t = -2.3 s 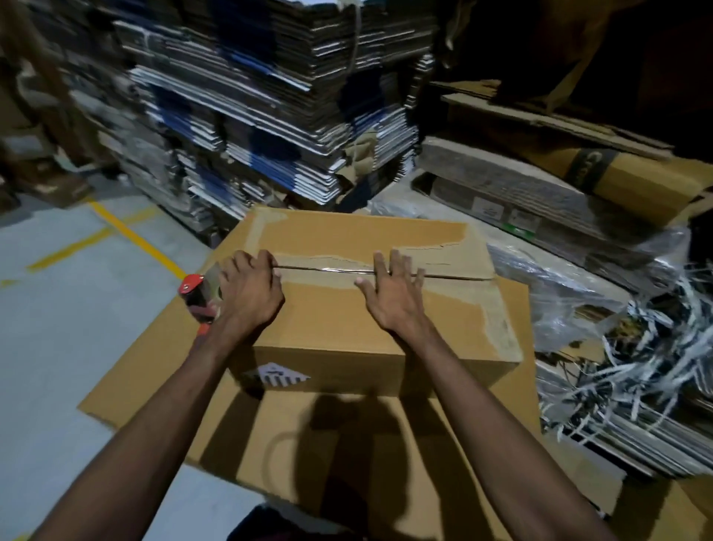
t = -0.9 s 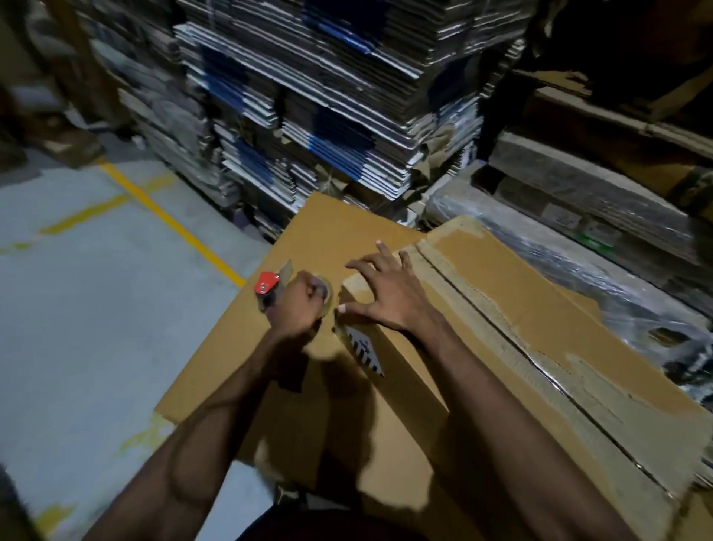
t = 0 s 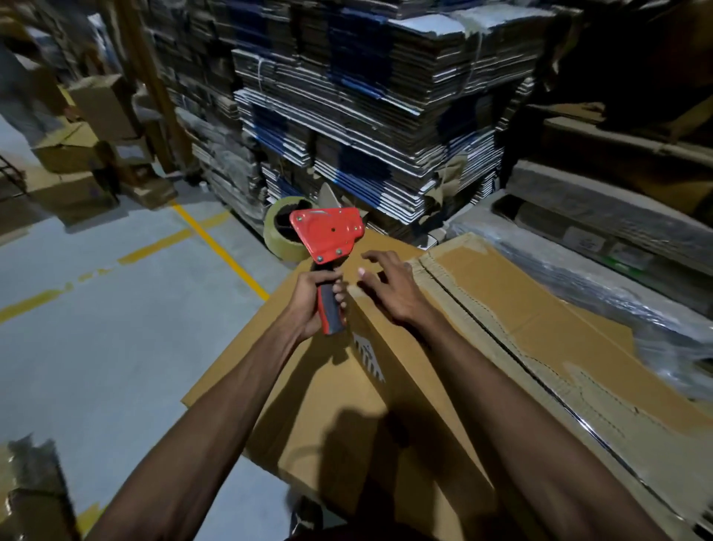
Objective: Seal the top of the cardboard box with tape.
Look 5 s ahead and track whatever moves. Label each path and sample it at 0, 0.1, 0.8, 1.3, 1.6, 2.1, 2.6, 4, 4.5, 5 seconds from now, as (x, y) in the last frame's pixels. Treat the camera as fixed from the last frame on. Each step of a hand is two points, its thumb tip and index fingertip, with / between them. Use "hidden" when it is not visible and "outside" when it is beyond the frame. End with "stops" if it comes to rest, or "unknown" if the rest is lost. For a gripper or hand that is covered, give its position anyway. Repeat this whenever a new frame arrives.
brown cardboard box with torn top surface: (524, 390) (507, 370) (507, 370) (507, 370) (507, 370) (507, 370) (507, 370) (507, 370) (507, 370) (519, 369)
red tape dispenser with clear tape roll: (321, 245) (325, 235) (397, 210) (453, 198) (468, 192) (412, 213) (417, 223) (405, 238) (345, 258) (345, 262)
left hand: (342, 278)/(335, 283) (349, 269)/(339, 274) (412, 247)/(396, 254) (445, 239)/(434, 241) (440, 234)/(439, 240) (386, 250)/(384, 252) (397, 254)/(394, 257) (377, 259)/(373, 260) (315, 291)/(312, 290) (315, 293)/(311, 295)
right hand: (360, 269)/(363, 259) (380, 248)/(377, 236) (444, 275)/(458, 250) (496, 249)/(449, 261) (498, 241)/(488, 240) (492, 212)/(492, 224) (484, 221)/(483, 228) (446, 241)/(472, 245) (437, 239)/(470, 244) (376, 286)/(373, 282)

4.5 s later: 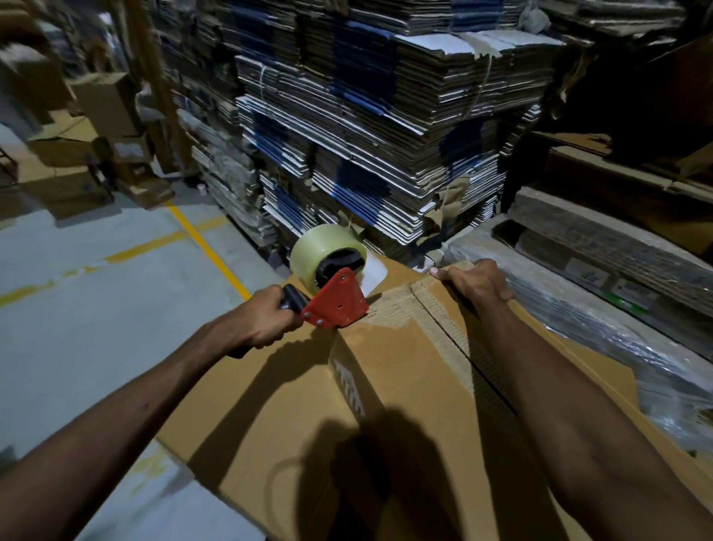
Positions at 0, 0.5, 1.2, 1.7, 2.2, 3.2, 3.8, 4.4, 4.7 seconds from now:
brown cardboard box with torn top surface: (501, 413) (514, 419) (499, 427) (493, 422) (494, 411) stops
red tape dispenser with clear tape roll: (331, 284) (331, 288) (349, 284) (329, 301) (327, 316) (269, 327) (271, 335) stops
left hand: (295, 320)/(291, 320) (294, 323)/(290, 326) (293, 314)/(290, 320) (262, 333)/(261, 335) (260, 348)/(257, 347) (242, 356)/(234, 352) (337, 306)/(341, 331) (365, 286)/(351, 317) (374, 288)/(348, 326)
right hand: (431, 269)/(466, 275) (363, 317)/(360, 312) (319, 346)/(367, 305) (311, 349)/(361, 311) (302, 325)/(359, 293) (301, 345)/(327, 323) (342, 327)/(345, 309) (385, 274)/(405, 300) (411, 261)/(429, 282)

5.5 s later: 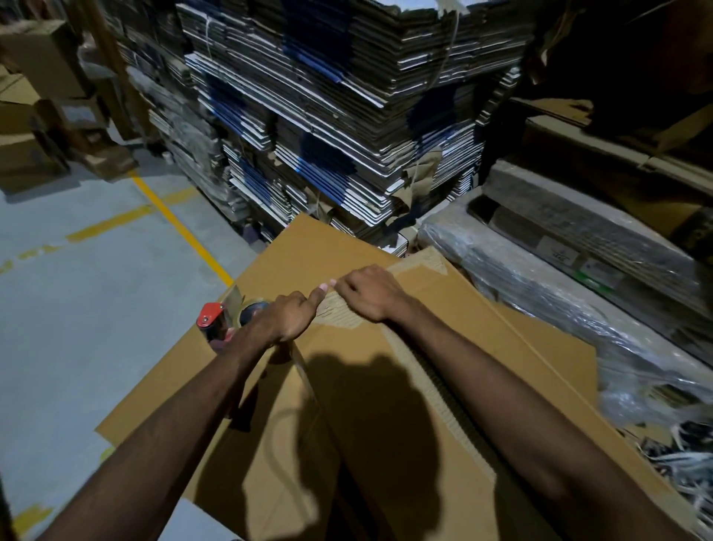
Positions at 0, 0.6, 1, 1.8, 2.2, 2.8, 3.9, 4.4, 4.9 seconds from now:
brown cardboard box with torn top surface: (446, 396) (446, 396) (447, 394) (453, 453) (418, 474) (435, 451) (434, 394) (450, 404) (443, 402)
red tape dispenser with clear tape roll: (226, 320) (226, 320) (226, 320) (226, 320) (226, 320) (226, 320) (226, 320) (238, 331) (237, 280)
left hand: (329, 281)/(303, 310) (328, 285)/(322, 298) (332, 294)/(338, 289) (286, 439)/(297, 431) (291, 379)/(297, 343) (323, 412)/(355, 365) (361, 391)/(356, 359) (256, 387)/(216, 366) (235, 305)/(230, 315)
right hand: (336, 279)/(357, 300) (405, 251)/(421, 248) (401, 239)/(430, 238) (306, 380)/(338, 346) outside/(291, 465) (442, 504)/(538, 529) (441, 328)/(470, 301) (288, 333)/(303, 284) (281, 300)/(294, 277)

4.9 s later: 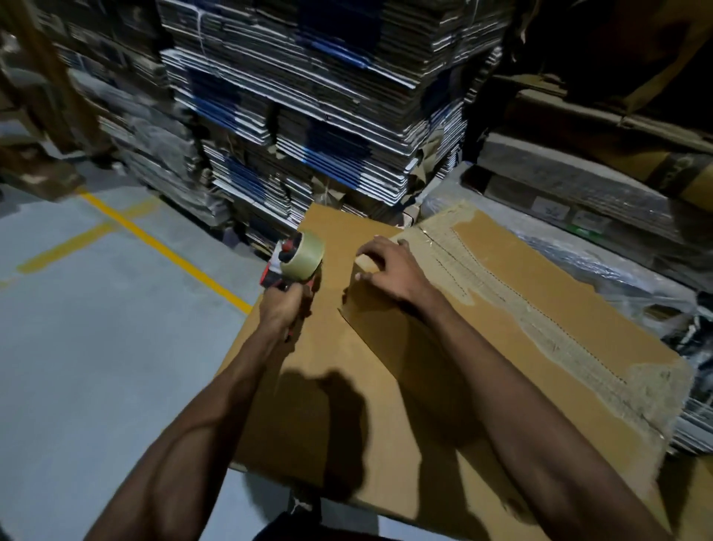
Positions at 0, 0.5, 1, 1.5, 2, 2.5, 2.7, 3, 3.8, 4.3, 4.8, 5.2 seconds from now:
brown cardboard box with torn top surface: (513, 340) (483, 339) stops
red tape dispenser with clear tape roll: (290, 268) (323, 203) (355, 194) (383, 166) (432, 164) (395, 184) (371, 208) (371, 215) (373, 228) (373, 224) (337, 256) (325, 265)
left hand: (306, 288)/(303, 297) (336, 236)/(329, 240) (366, 222)/(351, 232) (402, 205)/(382, 219) (425, 215)/(415, 219) (384, 230)/(381, 239) (362, 249)/(356, 256) (363, 252)/(363, 257) (367, 257)/(362, 260) (366, 254)/(365, 256) (320, 298)/(316, 301) (307, 314)/(300, 318)
right hand: (355, 274)/(359, 253) (349, 259)/(347, 262) (416, 206)/(411, 189) (496, 249)/(479, 256) (452, 216)/(443, 224) (433, 199)/(437, 202) (440, 188)/(445, 197) (424, 192)/(431, 200) (423, 211)/(427, 218) (404, 224)/(417, 217) (408, 218)/(427, 217) (395, 234)/(401, 222)

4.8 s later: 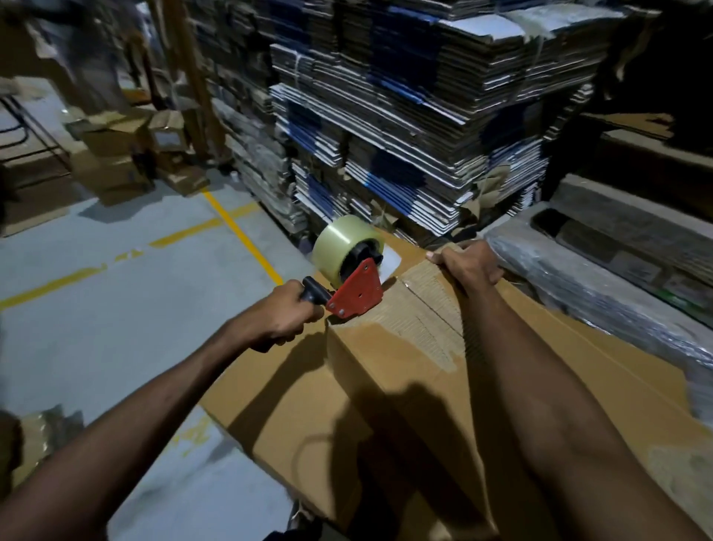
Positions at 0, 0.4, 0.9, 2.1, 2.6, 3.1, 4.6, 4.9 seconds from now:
red tape dispenser with clear tape roll: (351, 277) (336, 282) (350, 277) (310, 321) (301, 343) (285, 339) stops
left hand: (316, 312)/(310, 314) (299, 325)/(290, 327) (299, 319)/(294, 324) (255, 369)/(242, 372) (246, 378)/(236, 379) (262, 379)/(252, 386) (370, 283)/(357, 308) (373, 283)/(358, 312)
right hand: (431, 251)/(456, 253) (413, 265)/(422, 253) (332, 362)/(368, 286) (257, 337)/(318, 295) (263, 369)/(323, 315) (328, 355)/(328, 315) (375, 272)/(399, 295) (431, 239)/(447, 249)

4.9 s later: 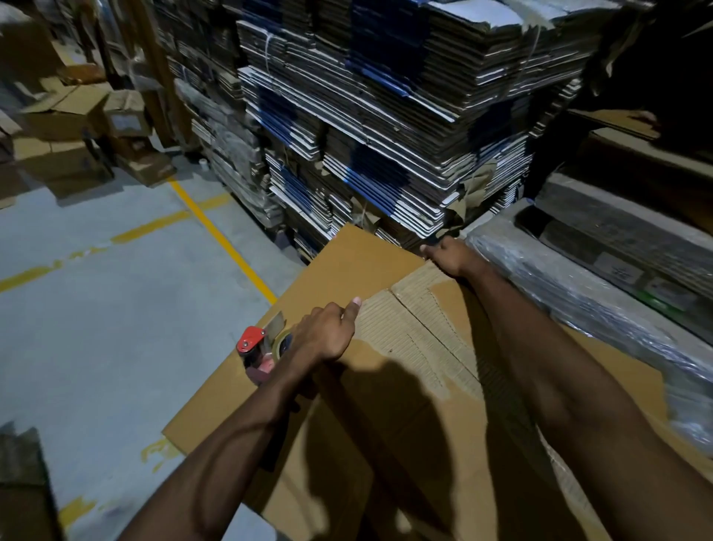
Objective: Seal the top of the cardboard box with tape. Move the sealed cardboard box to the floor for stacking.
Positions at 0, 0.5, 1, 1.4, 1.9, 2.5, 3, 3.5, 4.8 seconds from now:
brown cardboard box with torn top surface: (490, 402) (490, 402) (485, 420) (484, 432) (475, 432) (483, 423) (502, 410) (499, 397) outside
left hand: (358, 299)/(342, 329) (352, 296)/(334, 332) (344, 307)/(348, 304) (338, 366)/(319, 328) (384, 464)/(348, 387) (432, 440)/(378, 364) (429, 365)/(407, 313) (468, 388)/(418, 348) outside
right hand: (420, 246)/(436, 254) (417, 235)/(434, 252) (348, 309)/(359, 282) (362, 403)/(380, 360) (396, 472)/(417, 421) (440, 464)/(444, 436) (534, 356)/(528, 333) (547, 356)/(564, 322) outside

